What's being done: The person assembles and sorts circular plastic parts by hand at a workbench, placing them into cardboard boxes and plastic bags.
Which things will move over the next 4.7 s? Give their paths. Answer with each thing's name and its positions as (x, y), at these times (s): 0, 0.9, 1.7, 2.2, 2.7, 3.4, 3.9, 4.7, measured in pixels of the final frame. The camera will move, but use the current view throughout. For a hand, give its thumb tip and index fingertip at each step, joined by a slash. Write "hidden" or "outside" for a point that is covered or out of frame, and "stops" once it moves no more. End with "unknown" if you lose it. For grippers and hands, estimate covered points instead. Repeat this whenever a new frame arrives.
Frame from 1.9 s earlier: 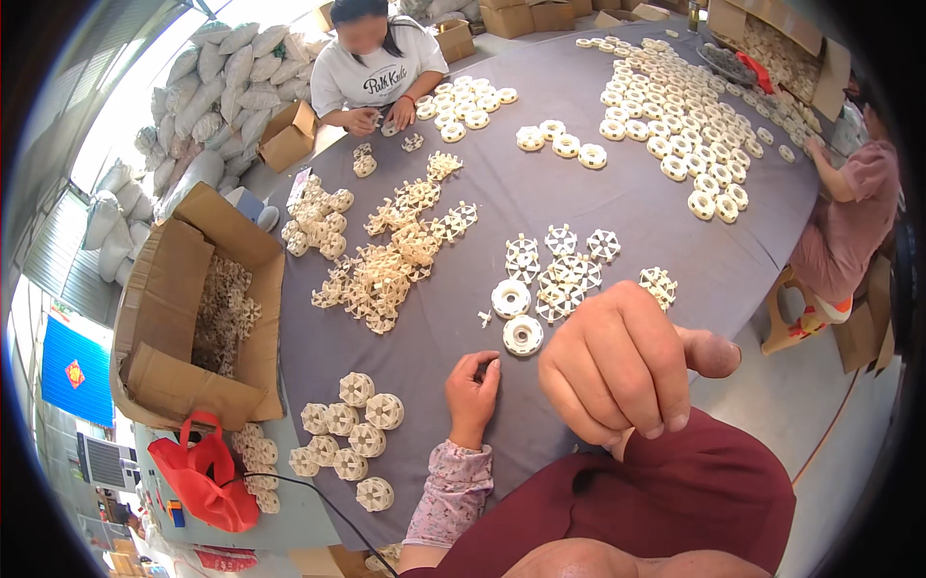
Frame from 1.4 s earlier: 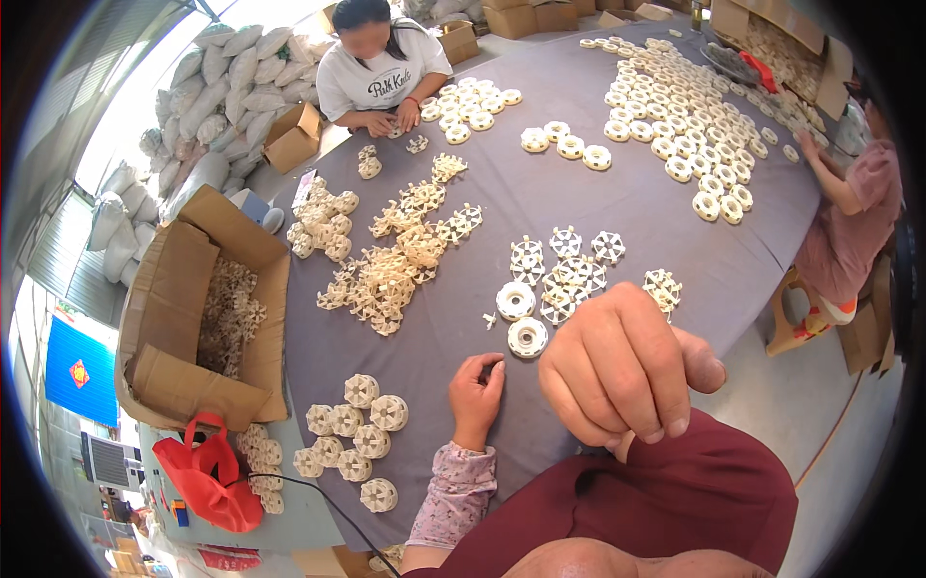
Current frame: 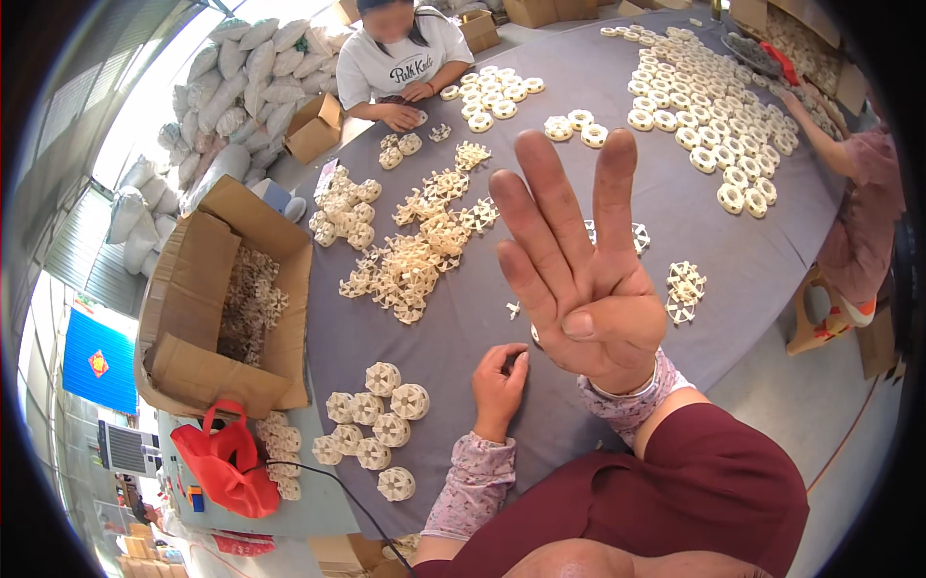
right hand: (564, 347)/(585, 112) (703, 277)/(600, 129) (559, 260)/(526, 136) (577, 240)/(538, 132) (690, 332)/(705, 358) (680, 297)/(679, 312) (577, 233)/(555, 206) (649, 375)/(653, 353)

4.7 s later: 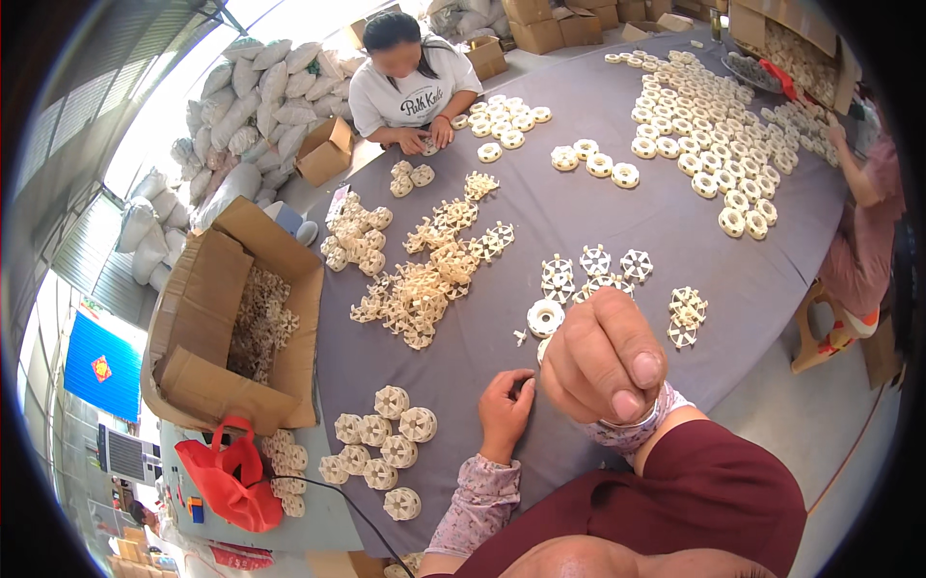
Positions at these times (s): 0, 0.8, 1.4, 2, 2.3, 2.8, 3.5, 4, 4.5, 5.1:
bunch of white plastic rings: (747, 215) (747, 215) (747, 215) (747, 215) (747, 215) (747, 215) (747, 215) (743, 227) (692, 229) (660, 256)
left hand: (531, 380)/(529, 370) (530, 383)/(527, 374) (532, 379)/(532, 373) (377, 365)/(418, 333) (305, 402)/(333, 359) (487, 382)/(429, 360) (489, 303)/(453, 290) (474, 318)/(449, 307) (472, 309)/(452, 297) (481, 300)/(459, 293)
right hand: (644, 390)/(647, 370) (539, 316)/(515, 178) (656, 213)/(519, 150) (527, 225)/(464, 214) (636, 204)/(582, 179) (657, 324)/(691, 221) (703, 248)/(718, 213) (746, 206)/(753, 189) (697, 222)/(693, 191) (665, 254)/(657, 219)

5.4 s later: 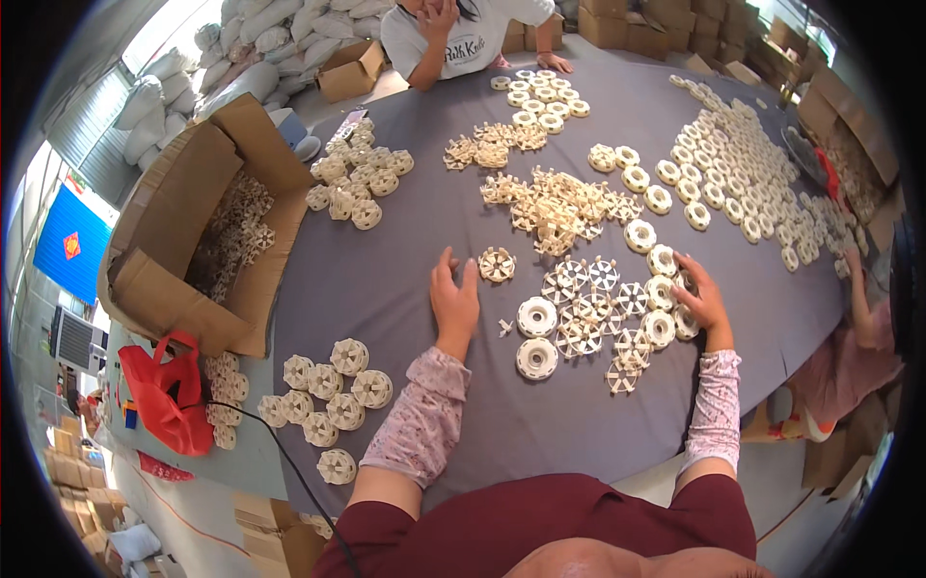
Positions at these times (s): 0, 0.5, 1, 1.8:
white plastic ring: (537, 358) (537, 358) (539, 358) (536, 311)
white plastic ring: (537, 316) (537, 316) (537, 316) (533, 275)
left hand: (470, 264)/(443, 250) (493, 246)/(463, 222) (527, 353)/(493, 298) (563, 344)/(530, 265)

